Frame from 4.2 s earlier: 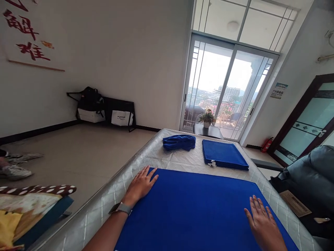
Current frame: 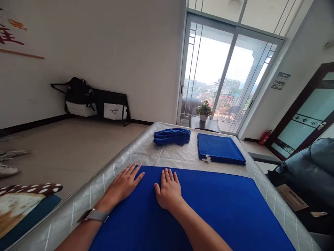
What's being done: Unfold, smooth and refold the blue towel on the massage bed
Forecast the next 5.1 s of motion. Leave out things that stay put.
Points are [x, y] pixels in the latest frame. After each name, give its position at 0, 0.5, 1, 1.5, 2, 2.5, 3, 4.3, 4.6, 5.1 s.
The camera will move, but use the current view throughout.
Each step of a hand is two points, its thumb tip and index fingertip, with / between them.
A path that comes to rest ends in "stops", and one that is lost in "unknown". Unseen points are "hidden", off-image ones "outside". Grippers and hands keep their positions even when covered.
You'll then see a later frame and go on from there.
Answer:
right hand: [155, 183]/[163, 170] [194, 182]/[199, 172] [235, 183]/[237, 175] [244, 184]/[246, 177] [187, 192]/[191, 178] [136, 195]/[147, 179] [171, 197]/[178, 181] [250, 195]/[251, 186] [186, 191]/[189, 178] [204, 185]/[207, 174]

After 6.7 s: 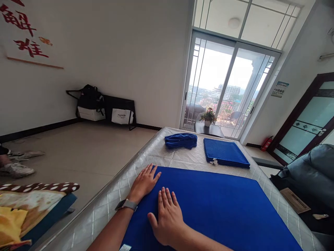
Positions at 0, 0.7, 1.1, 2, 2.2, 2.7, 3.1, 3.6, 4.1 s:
large blue towel: [204, 208] [199, 205] [202, 205] [206, 203] [204, 201] [204, 201] [203, 203] [201, 200] [201, 200]
right hand: [148, 214]/[159, 191] [256, 215]/[258, 202] [266, 216]/[267, 205] [183, 190]/[184, 178] [168, 182]/[172, 171] [172, 180]/[176, 169] [193, 181]/[194, 171] [235, 185]/[235, 177] [249, 187]/[250, 180]

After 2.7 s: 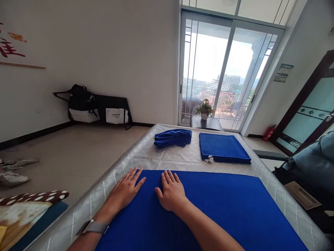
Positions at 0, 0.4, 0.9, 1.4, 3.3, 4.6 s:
right hand: [155, 188]/[162, 173] [182, 187]/[185, 174] [234, 187]/[234, 176] [251, 186]/[252, 177] [189, 189]/[190, 175] [253, 185]/[254, 178]

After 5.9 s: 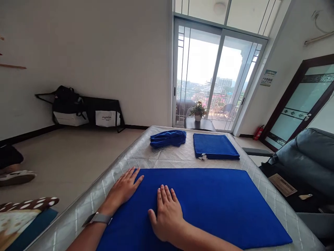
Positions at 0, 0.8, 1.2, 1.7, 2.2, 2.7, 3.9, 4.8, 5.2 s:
right hand: [148, 210]/[158, 188] [251, 203]/[251, 190] [250, 202]/[248, 190] [156, 198]/[158, 182] [202, 181]/[202, 170] [241, 178]/[241, 171] [147, 220]/[156, 194] [256, 204]/[254, 193] [253, 201]/[252, 191]

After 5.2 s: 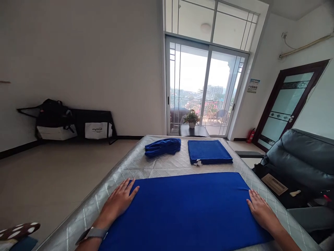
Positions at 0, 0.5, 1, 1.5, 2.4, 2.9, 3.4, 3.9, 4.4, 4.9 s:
left hand: [135, 190]/[133, 180] [137, 188]/[134, 179] [136, 189]/[134, 180] [135, 189]/[135, 180] [125, 180]/[128, 181] [136, 181]/[137, 179] stops
right hand: [247, 201]/[245, 192] [150, 210]/[152, 193] [184, 188]/[186, 177] unknown

